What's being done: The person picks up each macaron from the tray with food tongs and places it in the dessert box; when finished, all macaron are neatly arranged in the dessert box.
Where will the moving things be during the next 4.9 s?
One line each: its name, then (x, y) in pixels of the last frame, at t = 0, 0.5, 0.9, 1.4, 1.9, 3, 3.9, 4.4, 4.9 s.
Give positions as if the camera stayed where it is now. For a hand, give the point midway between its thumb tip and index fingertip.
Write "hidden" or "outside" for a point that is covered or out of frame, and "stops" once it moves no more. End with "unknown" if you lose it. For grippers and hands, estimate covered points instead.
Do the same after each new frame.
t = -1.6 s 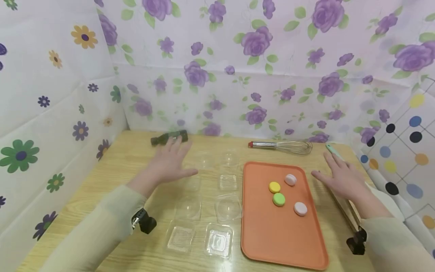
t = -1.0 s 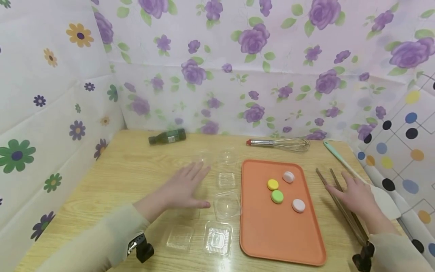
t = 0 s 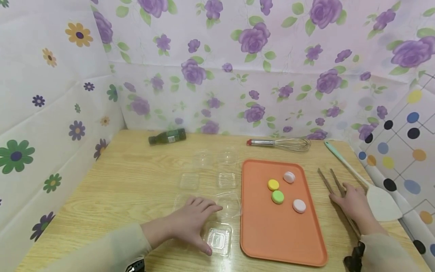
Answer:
metal food tongs: (345, 206) (344, 200) (338, 201) (342, 214) (338, 215) (274, 228) (271, 230) (283, 225) (303, 213)
pale pink macaron: (299, 206) (299, 206) (299, 206) (299, 206) (296, 204) (231, 231) (224, 240) stops
left hand: (215, 226) (214, 232) (214, 234) (215, 236) (215, 237) (217, 237) (218, 237) (219, 221) (219, 185)
right hand: (331, 188) (326, 187) (316, 193) (317, 211) (311, 211) (250, 231) (245, 238) (256, 227) (276, 209)

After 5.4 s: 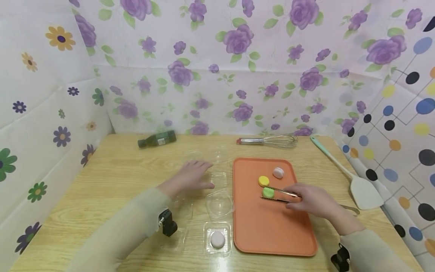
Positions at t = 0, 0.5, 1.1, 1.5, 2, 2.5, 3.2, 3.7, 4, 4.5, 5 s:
metal food tongs: (307, 201) (311, 201) (300, 196) (276, 183) (258, 175) (252, 175) (253, 172) (270, 172) (284, 175) (297, 181) (302, 187)
green macaron: (268, 193) (268, 192) (258, 186) (237, 175) (221, 172) (216, 175) stops
left hand: (212, 173) (212, 172) (213, 173) (212, 173) (211, 173) (211, 174) (211, 174) (202, 171) (189, 172) (179, 174) (177, 176)
right hand: (280, 197) (284, 197) (273, 193) (253, 181) (235, 176) (230, 177) (230, 174) (246, 170) (260, 172) (270, 178) (277, 185)

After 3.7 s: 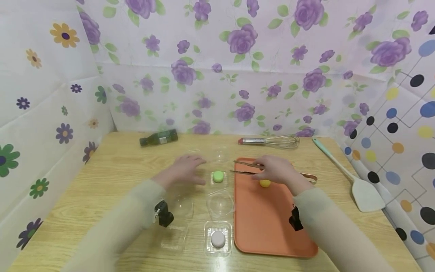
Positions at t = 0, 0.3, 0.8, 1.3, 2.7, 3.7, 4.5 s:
metal food tongs: (272, 172) (286, 176) (299, 182) (304, 188) (286, 178) (240, 171) (221, 176)
yellow macaron: (265, 183) (265, 183) (265, 183) (265, 183) (246, 170) (201, 168) (185, 176)
left hand: (204, 170) (191, 172) (180, 173) stops
right hand: (248, 171) (262, 172) (272, 179) (279, 186) (261, 176) (218, 171) (201, 176)

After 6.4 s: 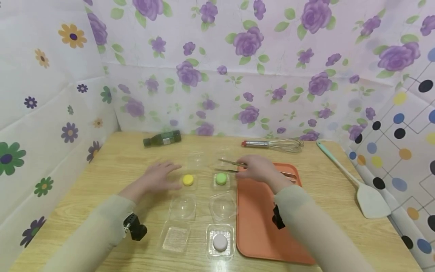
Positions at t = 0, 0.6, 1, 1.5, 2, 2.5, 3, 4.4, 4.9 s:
metal food tongs: (256, 172) (291, 175) (312, 181) (324, 187) (321, 189) (321, 195) (316, 192) (231, 208) (220, 215)
pale pink macaron: (284, 177) (284, 177) (284, 177) (284, 177) (281, 180) (282, 181) (275, 177) (188, 219) (178, 231)
left hand: (180, 174) (176, 190) (172, 212) (170, 228) (170, 233) stops
right hand: (232, 169) (266, 169) (285, 176) (301, 180) (297, 183) (294, 189) (289, 186) (210, 213) (200, 224)

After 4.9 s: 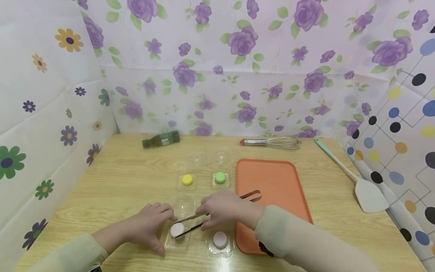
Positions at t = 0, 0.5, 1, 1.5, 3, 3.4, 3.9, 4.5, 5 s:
metal food tongs: (219, 213) (218, 215) (220, 216) (242, 207) (338, 202) (342, 207) (345, 210) (351, 215) (351, 215)
left hand: (169, 235) (169, 235) (170, 235) (170, 235) (194, 202) (201, 200) (207, 198) (213, 200) (212, 201)
right hand: (199, 222) (199, 225) (199, 225) (218, 210) (314, 188) (321, 193) (320, 194) (275, 185) (233, 195)

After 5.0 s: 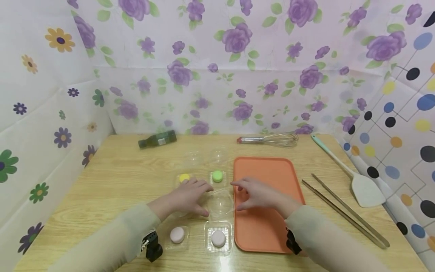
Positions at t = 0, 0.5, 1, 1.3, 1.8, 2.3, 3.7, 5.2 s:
clear plastic dome lid: (220, 203) (220, 202) (219, 202) (218, 200) (218, 193) (218, 193) (218, 209) (217, 231)
left hand: (209, 200) (210, 200) (211, 199) (210, 197) (210, 192) (212, 189) (211, 206) (210, 229)
right hand: (230, 194) (224, 198) (223, 198) (223, 196) (223, 189) (221, 182) (223, 206) (221, 230)

